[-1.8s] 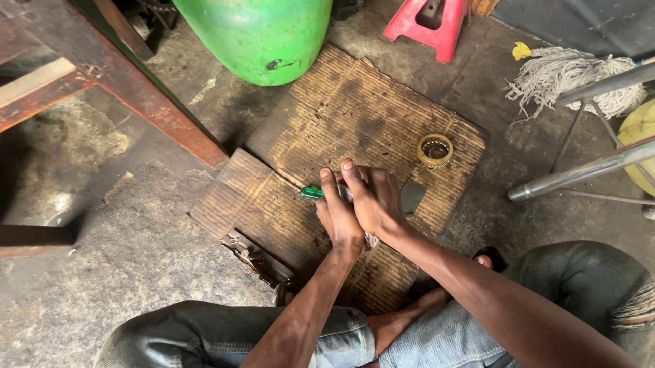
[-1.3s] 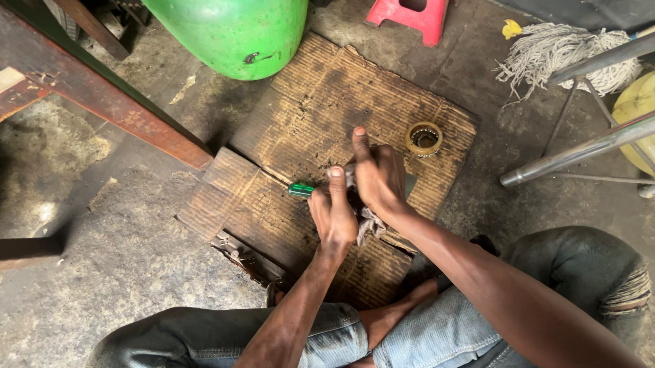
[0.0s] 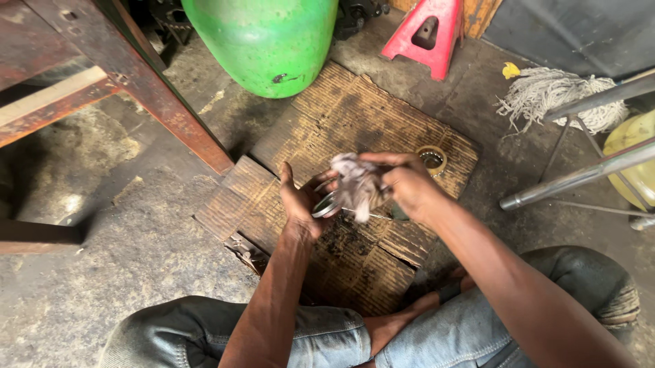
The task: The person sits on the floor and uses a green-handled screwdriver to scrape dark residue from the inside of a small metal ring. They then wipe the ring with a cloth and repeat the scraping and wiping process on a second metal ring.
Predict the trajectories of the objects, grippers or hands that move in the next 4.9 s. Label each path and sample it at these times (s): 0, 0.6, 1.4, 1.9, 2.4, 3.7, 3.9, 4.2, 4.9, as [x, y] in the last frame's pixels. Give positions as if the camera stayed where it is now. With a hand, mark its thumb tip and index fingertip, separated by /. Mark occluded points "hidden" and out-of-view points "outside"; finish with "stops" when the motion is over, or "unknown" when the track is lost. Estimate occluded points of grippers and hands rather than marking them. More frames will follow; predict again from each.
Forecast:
small steel ring: [325, 205] [324, 204] [328, 209] [341, 195] hidden [334, 199] [336, 201] [351, 207] [348, 195]
dirty cloth rag: [357, 186] [341, 193] [344, 195] [347, 197] [357, 214] [339, 190] [342, 196] [353, 191] [347, 186]
left hand: [280, 165]/[335, 174] [276, 176]/[324, 178] [285, 164]/[320, 183] [306, 169]/[333, 182] [332, 165]/[341, 189] [297, 170]/[325, 188] [306, 166]/[338, 186] [329, 168]/[354, 185] [322, 167]/[340, 180]
right hand: [380, 182]/[363, 163] [353, 182]/[339, 174] [366, 167]/[352, 163] [352, 168]/[348, 188] [350, 169]/[342, 190] [348, 180]/[341, 176] [351, 177]/[342, 194] [360, 167]/[343, 163] [354, 175]/[344, 173]

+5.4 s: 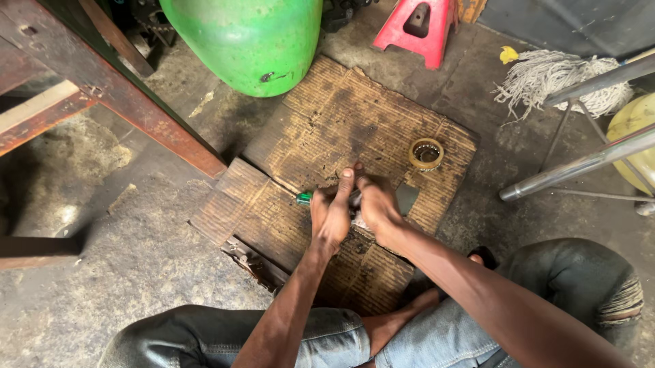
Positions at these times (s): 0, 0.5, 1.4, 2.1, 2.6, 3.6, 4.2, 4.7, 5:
small steel ring: [354, 200] [362, 214] [335, 196] [309, 189] [307, 192] hidden [321, 212] [330, 202] [337, 223]
dirty cloth rag: [359, 217] [369, 192] [392, 176] [390, 204] [370, 257] [375, 262] [349, 190] [355, 180] [353, 186]
green-handled screwdriver: [306, 198] [306, 198] [306, 198] [306, 198] [306, 198] [406, 145] [406, 132] [421, 134] [422, 135]
left hand: [342, 169]/[354, 208] [350, 175]/[368, 197] [302, 171]/[355, 190] [285, 163]/[329, 178] [288, 168]/[324, 177] [357, 248]/[352, 243] [327, 192]/[336, 190] [354, 201]/[355, 202] [341, 185]/[358, 193]
right hand: [362, 171]/[349, 185] [382, 151]/[371, 180] [398, 140]/[388, 151] [367, 174]/[368, 183] [390, 203]/[387, 198] [388, 176]/[385, 170] [381, 172]/[382, 163] [385, 158]/[382, 151] [382, 157]/[382, 151]

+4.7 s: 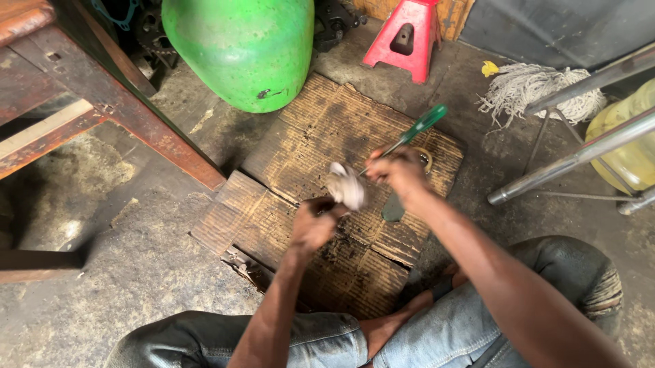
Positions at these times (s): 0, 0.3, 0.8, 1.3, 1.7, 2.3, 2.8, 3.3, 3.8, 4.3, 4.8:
small steel ring: [323, 208] [330, 226] [323, 215] [313, 211] [315, 221] [327, 235] [341, 230] [340, 236] [321, 218] [327, 213] [331, 214]
dirty cloth rag: [346, 186] [343, 190] [333, 186] [341, 224] [339, 238] stops
green-handled screwdriver: [403, 140] [404, 140] [394, 145] [394, 137] [391, 138] [364, 175] [370, 178] [388, 161] [388, 138] [377, 151] [375, 154]
left hand: [346, 206]/[347, 208] [332, 190]/[349, 198] [312, 184]/[332, 190] [290, 173]/[337, 188] [293, 168]/[343, 200] [311, 185]/[325, 204] [316, 191]/[354, 219] [318, 191]/[356, 232] [288, 178]/[339, 205] [309, 192]/[340, 192] [310, 193]/[339, 191]
right hand: [373, 165]/[370, 158] [370, 163]/[370, 158] [369, 169]/[372, 158] [374, 168]/[375, 153] [374, 170]/[375, 160] [360, 205]/[358, 202] [358, 211]/[358, 204] [374, 187]/[375, 177] [366, 162]/[371, 157] [352, 171]/[361, 166] [347, 176]/[356, 171]

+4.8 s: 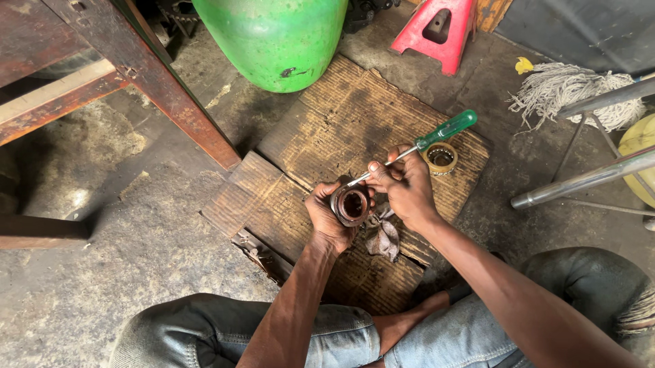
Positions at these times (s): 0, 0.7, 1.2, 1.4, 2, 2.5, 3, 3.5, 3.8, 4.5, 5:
small steel ring: [351, 205] [353, 209] [352, 209] [351, 205] [353, 209] [347, 206] [338, 197] [334, 197] stops
green-handled screwdriver: [416, 147] [395, 148] [381, 151] [387, 147] [377, 149] [368, 176] [388, 182] [398, 154] [395, 152] [411, 161] [416, 153]
left hand: [331, 182]/[361, 183] [341, 180]/[366, 184] [340, 180]/[362, 186] [338, 180]/[359, 185] [340, 181]/[361, 187] [334, 183]/[347, 190] [316, 180]/[343, 177] [309, 178]/[340, 172] [307, 181]/[338, 173] stops
right hand: [372, 167]/[383, 162] [363, 181]/[370, 173] [355, 191]/[361, 180] [357, 186]/[359, 178] [353, 195]/[357, 187] [360, 195]/[352, 199] [373, 192]/[368, 197] [360, 181]/[371, 172] [360, 177]/[369, 169] [368, 179]/[379, 175] [373, 174]/[386, 167]

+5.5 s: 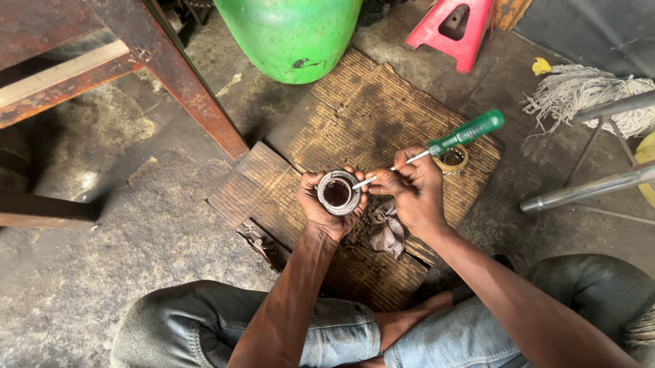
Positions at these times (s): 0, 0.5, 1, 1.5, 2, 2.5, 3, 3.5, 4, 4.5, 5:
small steel ring: [339, 192] [345, 198] [350, 206] [353, 205] [341, 193] [340, 192] [341, 184] [344, 181] [328, 177] [345, 185] [361, 193]
green-handled screwdriver: [429, 151] [428, 140] [430, 142] [425, 138] [425, 144] [425, 149] [424, 155] [424, 159] [420, 192] [435, 149] [417, 141]
left hand: [319, 172]/[350, 169] [330, 172]/[365, 176] [344, 176]/[377, 191] [342, 175]/[376, 187] [323, 170]/[358, 169] [318, 170]/[353, 166] [325, 170]/[342, 156] [327, 170]/[340, 154] [335, 167]/[336, 155] [323, 167]/[358, 166] [343, 170]/[367, 176]
right hand: [383, 169]/[395, 160] [385, 166]/[396, 157] [392, 171]/[397, 162] [389, 171]/[393, 158] [388, 170]/[394, 162] [386, 177]/[390, 169] [374, 172]/[385, 168] [374, 173]/[384, 169] [381, 179]/[379, 183] [385, 164]/[396, 159] [376, 169]/[388, 158]

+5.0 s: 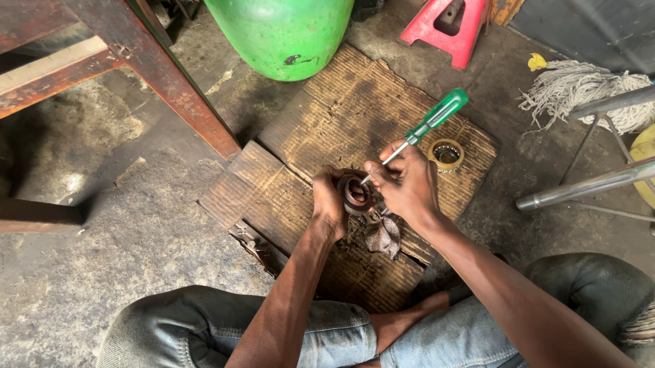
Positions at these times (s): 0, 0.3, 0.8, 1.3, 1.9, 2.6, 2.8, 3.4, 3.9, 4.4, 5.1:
small steel ring: [356, 193] [361, 201] [353, 203] [347, 190] [348, 200] [350, 212] [350, 216] [331, 201] [329, 189] [334, 173] [331, 169]
dirty cloth rag: [383, 233] [383, 233] [383, 233] [383, 233] [390, 237] [371, 229] [376, 202] [344, 172] [356, 198] [354, 204] [354, 204]
green-handled screwdriver: [412, 139] [401, 141] [406, 137] [409, 164] [432, 161] [452, 142] [452, 146] [438, 150] [408, 157] [417, 150] [374, 211]
left hand: [337, 170]/[361, 175] [345, 173]/[366, 183] [345, 175]/[361, 183] [330, 167]/[346, 166] [374, 234]/[365, 225] [361, 221]/[366, 216] [356, 199]/[365, 197] [325, 171]/[340, 171] [307, 160]/[336, 176] [313, 156]/[342, 165] [307, 156]/[334, 145]
right hand: [370, 168]/[382, 157] [363, 173]/[371, 163] [371, 175]/[377, 168] [379, 176]/[381, 178] [405, 194]/[411, 191] [416, 161]/[418, 161] [415, 158]/[418, 158] [406, 180]/[409, 178] [386, 190]/[387, 183] [393, 180]/[396, 173] [372, 238]/[380, 227]

